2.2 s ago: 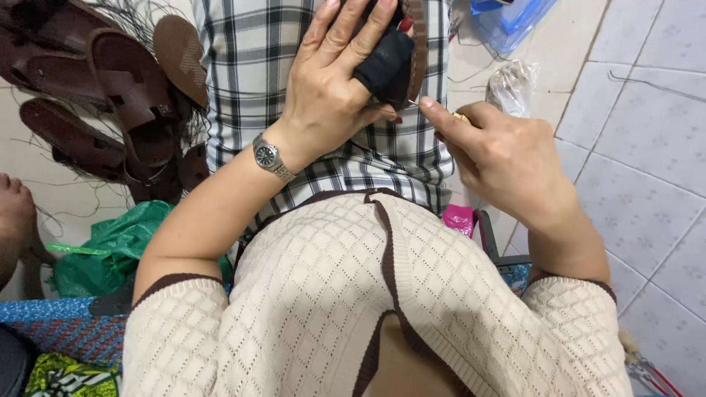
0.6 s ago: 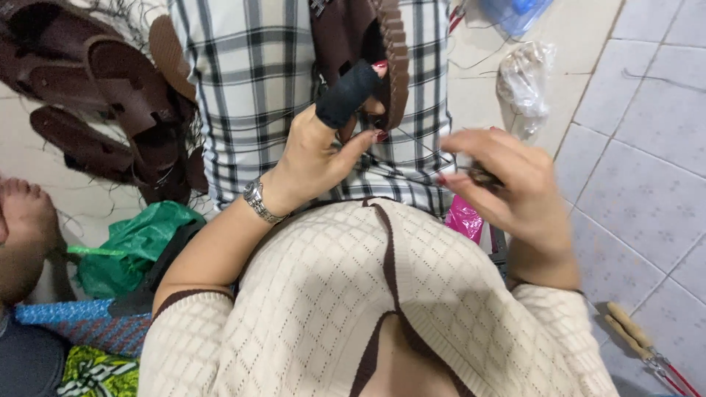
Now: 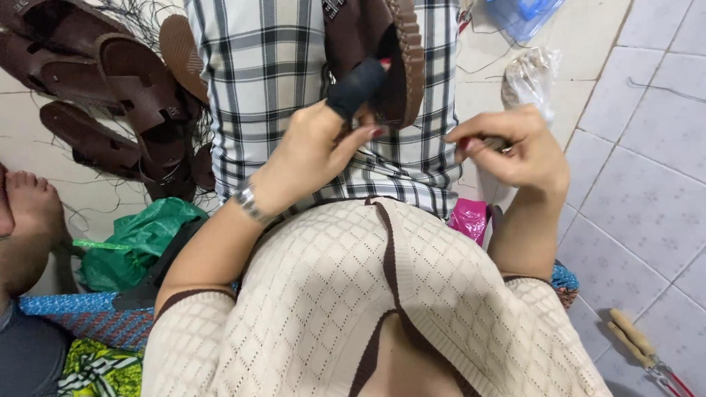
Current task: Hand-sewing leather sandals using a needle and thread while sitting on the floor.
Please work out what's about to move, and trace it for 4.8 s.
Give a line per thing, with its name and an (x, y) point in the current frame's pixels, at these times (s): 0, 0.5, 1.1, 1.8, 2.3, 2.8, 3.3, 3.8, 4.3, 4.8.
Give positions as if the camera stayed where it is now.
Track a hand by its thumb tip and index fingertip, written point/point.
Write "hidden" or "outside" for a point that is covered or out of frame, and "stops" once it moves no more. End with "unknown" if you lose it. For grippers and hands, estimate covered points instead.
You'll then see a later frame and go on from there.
brown leather sandal: (375, 53) (366, 55) (366, 55) (366, 55) (366, 55) (391, 50) (384, 49) (374, 72) (372, 68) (370, 49)
wooden-handled sewing awl: (492, 142) (655, 132) (436, 146) (443, 135) (448, 127) (451, 128) (440, 113) (423, 136) (416, 127) (468, 165)
black sewing thread: (425, 137) (522, 115) (385, 139) (319, 114) (282, 100) hidden hidden hidden (380, 130) (413, 144)
left hand: (372, 131)/(375, 115) (80, 37)/(64, 54) (363, 180)/(363, 184) (389, 139)/(361, 120) (202, 65)/(134, 56) (414, 116)/(368, 95) (399, 128)/(356, 93) (388, 146)/(358, 79) (369, 138)/(372, 119) (393, 126)/(395, 91)
right hand: (455, 147)/(445, 143) outside/(642, 140) (401, 141)/(405, 141) (400, 213)/(381, 194) (457, 125)/(408, 114) (467, 141)/(419, 102) (448, 125)/(409, 104) (425, 136)/(414, 128) (429, 136)/(418, 123) (428, 169)/(425, 156)

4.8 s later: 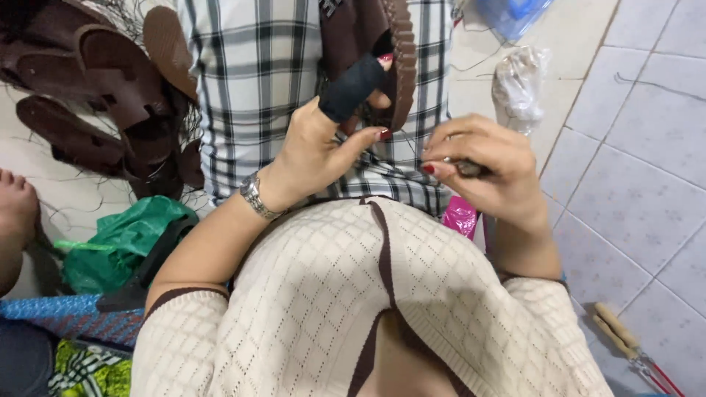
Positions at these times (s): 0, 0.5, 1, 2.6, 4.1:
brown leather sandal: (368, 50) (372, 55) (374, 52) (371, 64) (371, 64)
wooden-handled sewing awl: (466, 168) (463, 175) (472, 177) (633, 107) (462, 137)
black sewing thread: (410, 146) (409, 152) (415, 155) hidden (268, 97)
left hand: (390, 127)/(394, 93) (392, 128)/(390, 95) (395, 131)/(383, 80) (318, 138)/(313, 92) (76, 45)/(55, 46)
right hand: (425, 171)/(422, 158) (419, 181)/(419, 179) (426, 189)/(429, 182) (689, 64)/(678, 62) (446, 140)/(423, 127)

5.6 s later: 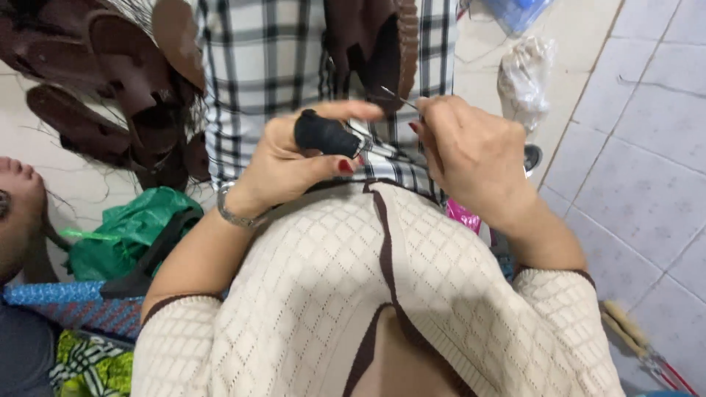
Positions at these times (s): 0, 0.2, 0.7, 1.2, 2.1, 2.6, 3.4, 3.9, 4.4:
brown leather sandal: (373, 50) (373, 50) (378, 28) (372, 32) (369, 26) (368, 32) stops
wooden-handled sewing awl: (417, 108) (415, 104) (483, 146) (470, 140) (444, 142) (451, 145) (458, 120) (439, 111) (462, 114)
black sewing thread: (359, 124) (376, 106) (394, 119) (412, 131) (394, 123) (380, 133) (395, 142) (390, 97) (269, 74)
left hand: (358, 160)/(365, 125) (369, 122)/(377, 104) (385, 100)/(395, 66) (394, 102)/(397, 68) (384, 110)/(372, 42) (362, 142)/(369, 91) (364, 164)/(347, 170) (379, 76)/(334, 98) (111, 13)/(90, 17)
right hand: (421, 116)/(424, 116) (429, 119)/(421, 109) (486, 162)/(469, 128) (422, 146)/(425, 145) (408, 135)/(411, 132) (415, 151)/(401, 132) (433, 107)/(436, 79) (402, 97)/(405, 110) (447, 130)/(427, 106)

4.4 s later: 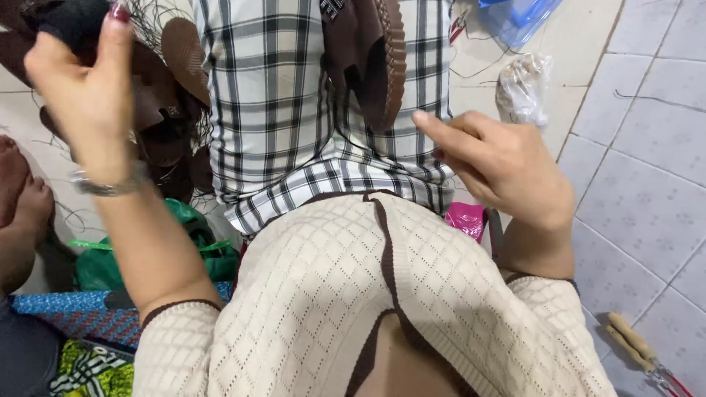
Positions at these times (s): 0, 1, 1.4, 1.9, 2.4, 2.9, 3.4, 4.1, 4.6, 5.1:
brown leather sandal: (364, 57) (379, 55) (365, 62) (365, 62) (373, 48) (362, 54) (362, 54) (360, 55) (356, 54) (364, 65)
wooden-handled sewing awl: (452, 132) (428, 112) (412, 129) (413, 116) (469, 152) (443, 157) (671, 124) (433, 127) (406, 121) (408, 225)
black sewing thread: (270, 94) (339, 122) (374, 136) (384, 121) (415, 140) (381, 147) (315, 101) (385, 114) (372, 115) (360, 116)
left hand: (123, 41)/(103, 44) (402, 124)/(351, 102) (369, 167)/(347, 107) (363, 146)/(371, 127) (392, 119)/(392, 91) (366, 155)/(363, 140) (145, 47)/(98, 35) (375, 103)/(329, 122) (375, 130)/(353, 112) (299, 112)/(278, 90)
right hand: (439, 148)/(418, 126) (431, 123)/(400, 101) (414, 147)/(401, 120) (431, 128)/(410, 115) (421, 163)/(424, 159) (413, 158)/(398, 139) (699, 90)/(680, 116) (396, 117)/(404, 129) (380, 99)/(392, 47) (425, 227)/(393, 213)

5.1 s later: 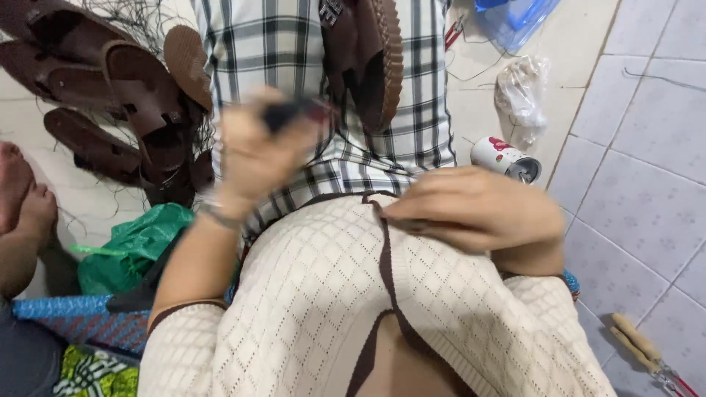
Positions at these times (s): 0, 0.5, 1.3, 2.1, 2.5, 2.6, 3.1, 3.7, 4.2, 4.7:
brown leather sandal: (362, 61) (362, 61) (383, 59) (364, 64) (366, 57) (365, 51) (367, 55) (368, 56) (364, 63) (364, 63)
wooden-handled sewing awl: (406, 221) (447, 125) (436, 116) (410, 120) (457, 151) (475, 163) (466, 143) (460, 148) (397, 156) (631, 109)
black sewing thread: (360, 114) (349, 115) hidden (371, 123) (403, 141) (413, 146) (415, 142) (402, 153) (367, 140) (370, 144)
left hand: (299, 110)/(278, 89) (325, 123)/(258, 59) (403, 123)/(353, 102) (360, 142)/(368, 123) (369, 139)/(377, 113) (375, 125)/(377, 97) (387, 125)/(374, 89) (391, 125)/(379, 92) (362, 131)/(363, 129) (257, 101)/(234, 53)
right hand: (423, 223)/(391, 209) (448, 127)/(406, 111) (445, 131)/(404, 104) (422, 133)/(411, 123) (490, 169)/(447, 141) (455, 177)/(444, 133) (431, 156)/(432, 160) (427, 162)/(427, 165) (377, 148)/(369, 138) (601, 81)/(612, 83)

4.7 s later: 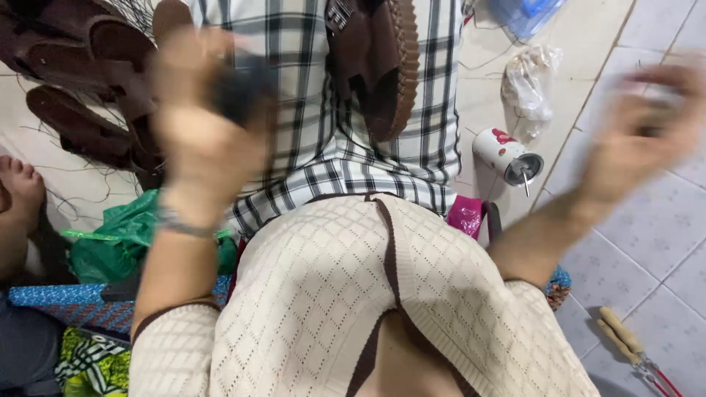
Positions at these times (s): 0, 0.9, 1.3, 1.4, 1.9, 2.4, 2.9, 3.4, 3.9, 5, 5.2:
brown leather sandal: (373, 64) (373, 64) (373, 64) (373, 64) (396, 54) (395, 54) (374, 72) (379, 57) (377, 54) (369, 61) (369, 61)
wooden-handled sewing awl: (651, 119) (441, 166) (457, 134) (457, 130) (457, 133) (454, 119) (414, 132) (425, 117) (464, 158) (699, 140) hidden
black sewing thread: (379, 147) (385, 155) (294, 87) (305, 94) (292, 97) (274, 101) (251, 107) (388, 119) (411, 147) (523, 103) (281, 90)
left hand: (259, 99)/(235, 46) (379, 121)/(348, 106) (128, 62)/(90, 61) (168, 60)/(115, 72) (404, 133)/(375, 89) (415, 134)/(365, 85) (362, 169)/(351, 150) (373, 140)/(381, 123) (385, 124)/(387, 96) (182, 53)/(147, 59) (222, 65)/(179, 31)
right hand: (621, 87)/(633, 90) (405, 167)/(399, 151) (446, 140)/(420, 120) (455, 132)/(417, 116) (466, 146)/(423, 100) (460, 133)/(423, 107) (413, 148)/(418, 126) (468, 130)/(430, 121) (421, 167)/(421, 163) (655, 88)/(652, 114) (619, 69)/(616, 88)

